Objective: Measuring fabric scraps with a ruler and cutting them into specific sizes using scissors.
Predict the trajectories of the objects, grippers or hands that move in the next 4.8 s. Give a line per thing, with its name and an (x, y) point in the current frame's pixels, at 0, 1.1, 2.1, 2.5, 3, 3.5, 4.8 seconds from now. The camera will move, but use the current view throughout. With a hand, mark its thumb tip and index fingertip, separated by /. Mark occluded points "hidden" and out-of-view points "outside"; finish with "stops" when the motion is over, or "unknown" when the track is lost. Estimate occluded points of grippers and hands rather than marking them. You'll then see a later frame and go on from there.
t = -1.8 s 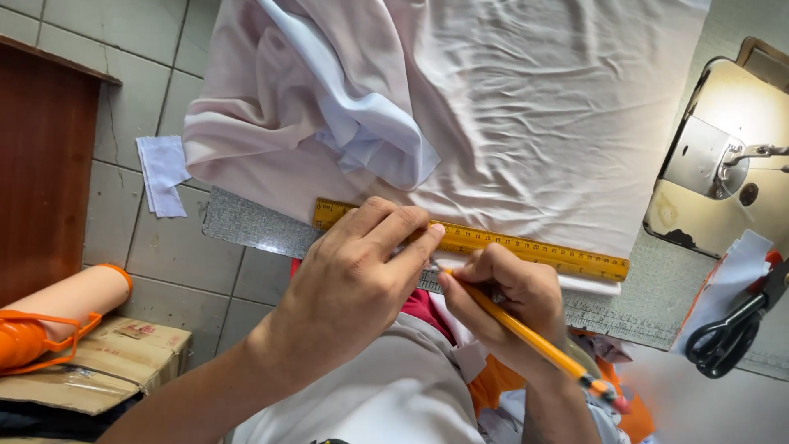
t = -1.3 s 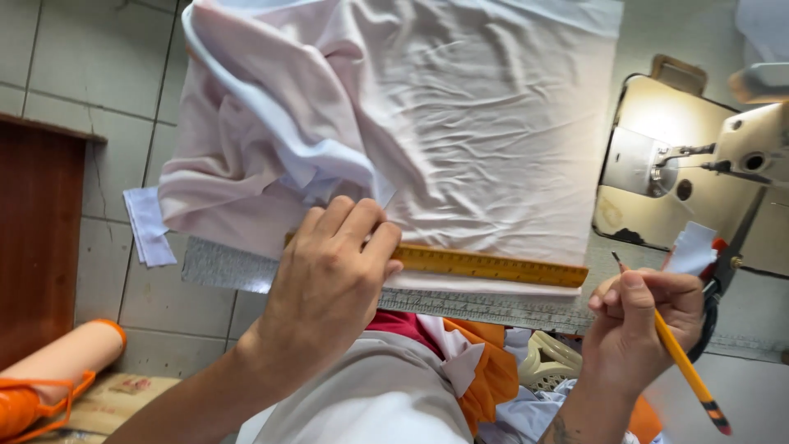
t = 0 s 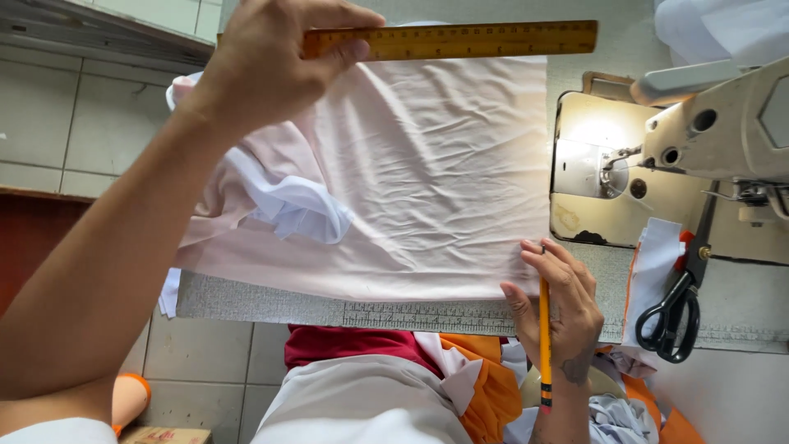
yellow ruler: (409, 43) (400, 37) (370, 35) (389, 7) (396, 30) (409, 20) (404, 43)
left hand: (366, 57)/(378, 27) (364, 20)/(391, 15) (351, 56)/(328, 52) (381, 68)/(349, 12) (383, 31)/(371, 19) (380, 19)/(382, 16) (351, 29)/(391, 28)
right hand: (504, 283)/(525, 258) (510, 282)/(525, 259) (508, 285)/(523, 260) (508, 284)/(522, 260) (509, 282)/(524, 261) (510, 283)/(524, 262) (529, 285)/(530, 263)

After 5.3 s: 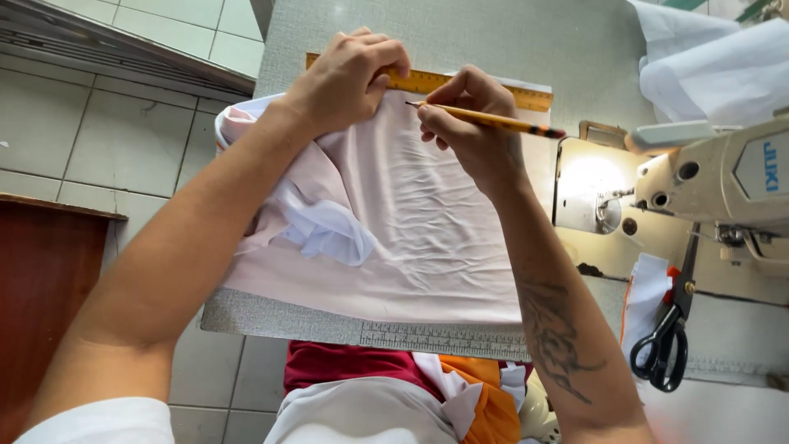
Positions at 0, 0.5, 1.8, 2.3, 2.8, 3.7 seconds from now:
yellow ruler: (427, 83) (416, 78) (316, 130) (295, 179) stops
yellow pencil: (487, 118) (460, 99) hidden hidden hidden hidden
pale pink and white fabric: (388, 210) (388, 210) (388, 210) (403, 195) (408, 188) (414, 198)
left hand: (382, 76)/(400, 80) (390, 77)/(391, 92) (336, 207)/(303, 143) (371, 106)/(354, 104) (375, 104)/(363, 83) (396, 215)/(397, 121)
right hand: (421, 111)/(436, 114) (403, 94)/(418, 100) unknown

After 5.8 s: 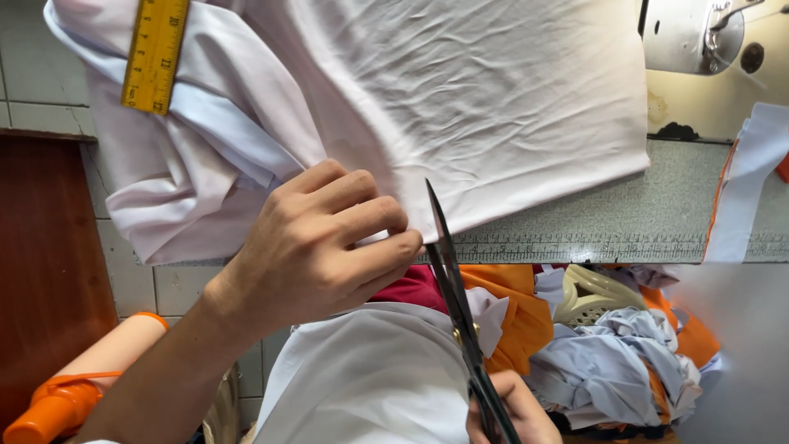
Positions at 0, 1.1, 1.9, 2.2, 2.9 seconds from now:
black tailor's scissors: (466, 331) (452, 285) (428, 195) (431, 147) (410, 61)
pale pink and white fabric: (370, 111) (359, 93) (408, 59) (406, 67) (407, 54)
left hand: (427, 233)/(400, 243) (417, 233)/(396, 249) (428, 222)/(409, 243) (427, 224)/(404, 245) (418, 219)/(384, 246)
right hand: (481, 412)/(475, 409) (466, 387)/(462, 360) (405, 300)/(412, 283) (420, 275)/(416, 258) (388, 197)/(399, 197)

